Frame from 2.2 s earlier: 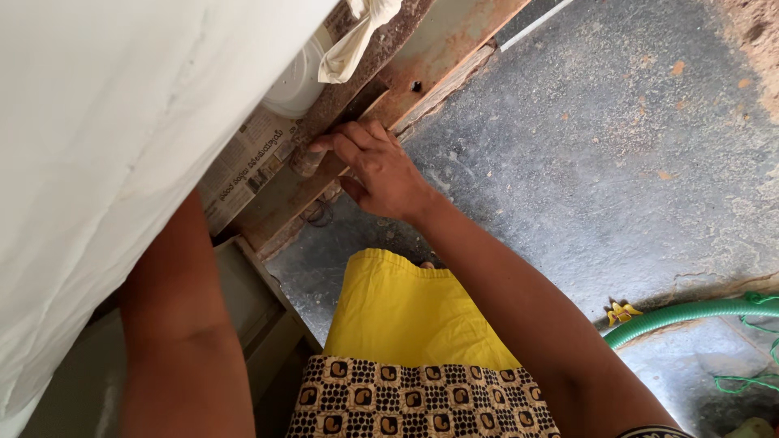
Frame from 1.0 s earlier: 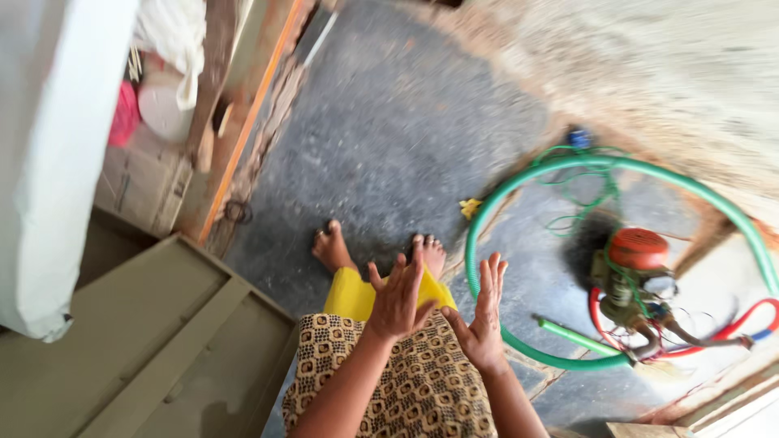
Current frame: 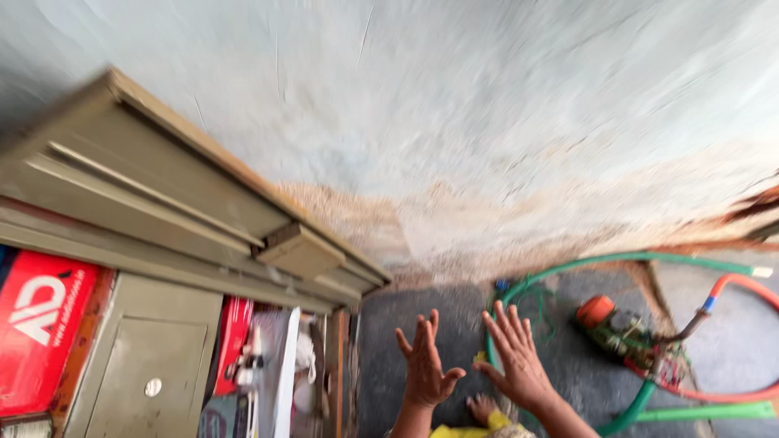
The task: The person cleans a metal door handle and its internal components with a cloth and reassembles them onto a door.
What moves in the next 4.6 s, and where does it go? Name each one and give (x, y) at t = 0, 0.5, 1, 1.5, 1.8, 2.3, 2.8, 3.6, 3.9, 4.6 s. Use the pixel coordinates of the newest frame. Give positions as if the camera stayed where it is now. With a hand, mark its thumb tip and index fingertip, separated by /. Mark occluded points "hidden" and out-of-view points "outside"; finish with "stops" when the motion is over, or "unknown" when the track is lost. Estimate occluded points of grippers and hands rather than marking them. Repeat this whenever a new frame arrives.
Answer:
left hand: (461, 371)/(426, 321) (501, 336)/(470, 280) (534, 337)/(510, 289) (690, 344)/(684, 281) outside outside outside outside outside outside
right hand: (474, 364)/(488, 312) (533, 330)/(562, 279) (576, 356)/(603, 301) outside outside outside outside outside outside outside

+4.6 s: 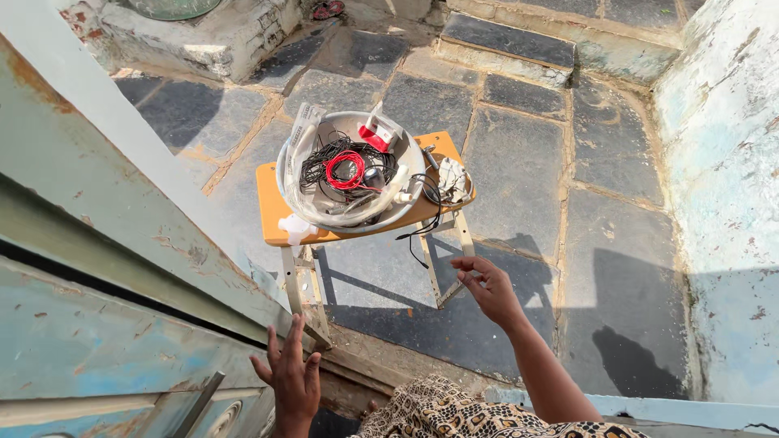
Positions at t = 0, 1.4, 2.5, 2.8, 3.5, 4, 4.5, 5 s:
chrome ring handle with round base: (438, 174) (438, 174) (438, 174) (417, 185) (438, 146) (388, 185) (358, 214) (424, 287)
white checked cleaning cloth: (454, 180) (444, 191) (402, 232) (419, 243) (428, 240) (394, 247) (415, 168) (318, 261)
left hand: (315, 353)/(296, 321) (383, 229)/(360, 221) (389, 209)/(386, 202) (387, 211)/(383, 203) (449, 173)/(422, 146) (379, 214)/(341, 206) (345, 238)/(312, 242) (391, 305)/(371, 306)
right hand: (458, 273)/(454, 262) (452, 165)/(451, 150) (407, 195)/(404, 181) (426, 194)/(421, 188) (435, 178)/(424, 166) (396, 209)/(387, 198) (441, 140)/(424, 127) (371, 275)/(355, 295)

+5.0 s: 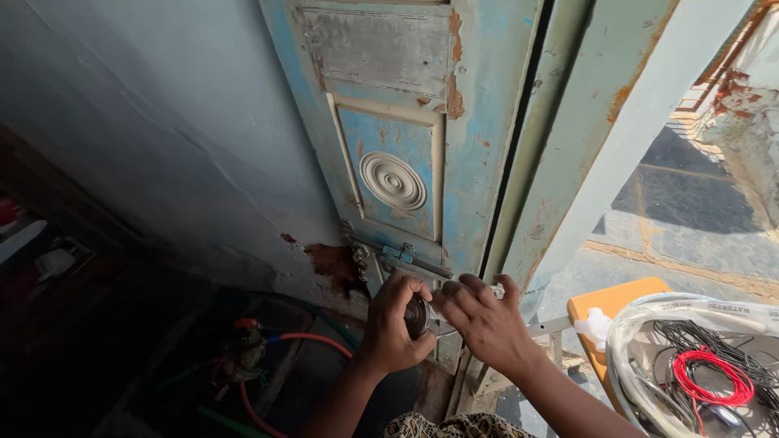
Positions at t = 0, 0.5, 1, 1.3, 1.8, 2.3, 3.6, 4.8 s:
chrome ring handle with round base: (426, 315) (389, 338) (313, 329) (123, 379) outside (121, 236) (410, 152) (388, 143)
white checked cleaning cloth: (489, 294) (431, 321) (423, 290) (287, 304) (240, 283) (287, 340) (441, 280) (429, 280)
left hand: (426, 323)/(422, 295) (350, 354)/(328, 334) (330, 353)/(300, 344) (276, 360)/(247, 351) (189, 351)/(162, 338) (223, 305)/(191, 294) (399, 249)/(397, 227) (403, 262)/(400, 239)
right hand: (461, 313)/(437, 292) (429, 301)/(419, 299) (424, 301)/(407, 284) (303, 330)/(247, 325) (264, 274)/(230, 260) (299, 312)/(286, 303) (435, 303)/(433, 269) (419, 278)/(439, 263)

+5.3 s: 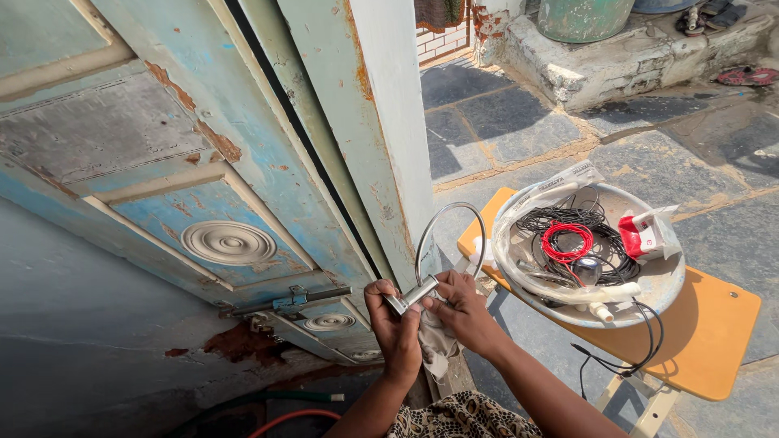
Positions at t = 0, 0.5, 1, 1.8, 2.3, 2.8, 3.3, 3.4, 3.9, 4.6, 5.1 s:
chrome ring handle with round base: (436, 265) (436, 261) (477, 277) (463, 240) (437, 235) (436, 242) (438, 253) (439, 250) (441, 251) (426, 246) (427, 261)
white checked cleaning cloth: (435, 338) (454, 288) (518, 280) (510, 254) (464, 301) (455, 279) (440, 287) (446, 280) (443, 281) (449, 333) (424, 355)
left hand: (414, 306)/(393, 287) (408, 285)/(397, 288) (430, 274)/(400, 248) (423, 257)/(416, 257) (389, 236)/(402, 250) (390, 258)/(403, 270) (394, 274)/(406, 284) (395, 269)/(408, 281) (395, 270)/(410, 283) (386, 275)/(401, 284) (378, 282)/(396, 289)
right hand: (424, 300)/(422, 295) (453, 288)/(447, 280) (522, 267)/(519, 258) (512, 225)/(514, 215) (492, 262)/(470, 255) (475, 267)/(476, 239) (439, 306)/(420, 272) (451, 306)/(427, 278) (446, 310)/(427, 276) (458, 306)/(451, 283) (415, 343)/(421, 302)

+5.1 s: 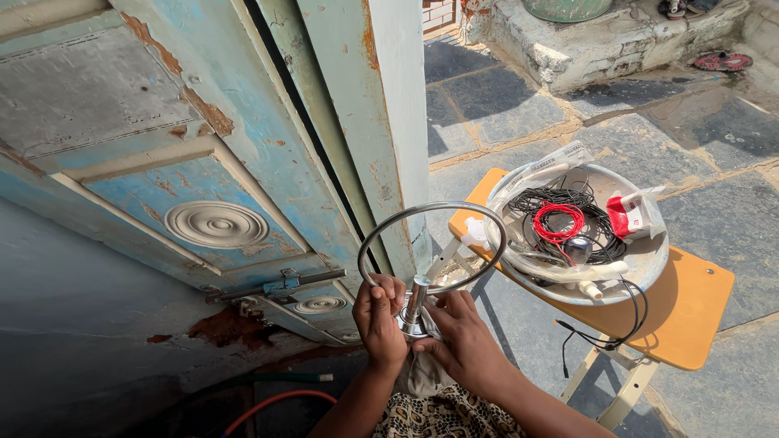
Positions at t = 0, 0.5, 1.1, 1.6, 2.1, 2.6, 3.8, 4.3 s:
chrome ring handle with round base: (427, 264) (415, 258) (414, 250) (428, 256) (417, 255) (384, 307) (406, 256) (389, 259)
white checked cleaning cloth: (424, 363) (460, 327) (437, 309) (431, 320) (445, 331) (458, 320) (440, 345) (433, 339)
left hand: (375, 287)/(394, 294) (367, 285)/(384, 290) (367, 279)/(388, 283) (382, 280)/(399, 287) (412, 293)/(404, 245) (430, 338)/(388, 244) (411, 298)/(415, 271) (420, 287)/(417, 287)
right hand: (413, 351)/(419, 306) (456, 318)/(462, 295) (432, 322)/(417, 292) (442, 330)/(425, 302) (440, 334)/(434, 315) (447, 317)/(434, 307) (454, 340)/(420, 303) (421, 333)/(420, 298)

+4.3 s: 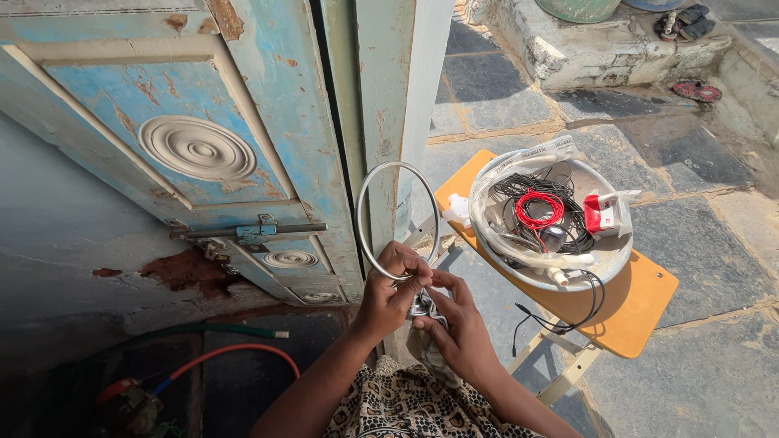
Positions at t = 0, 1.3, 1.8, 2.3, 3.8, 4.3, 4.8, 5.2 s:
chrome ring handle with round base: (402, 240) (426, 252) (385, 219) (403, 281) (363, 276) (348, 292) (350, 304) (356, 323)
white checked cleaning cloth: (426, 331) (425, 344) (434, 347) (471, 269) (404, 302) (406, 256) (429, 293) (415, 282)
left hand: (428, 276)/(425, 275) (433, 296)/(424, 295) (397, 257)/(394, 251) (409, 268)/(412, 249) (377, 239)/(388, 251) (366, 254)/(381, 243) (384, 257)/(394, 261) (367, 258)/(392, 258)
right hand: (416, 322)/(421, 286) (405, 343)/(419, 287) (439, 338)/(439, 336) (476, 296)/(479, 266) (425, 333)/(392, 284) (420, 315)/(410, 265) (470, 301)/(434, 298) (449, 336)/(433, 291)

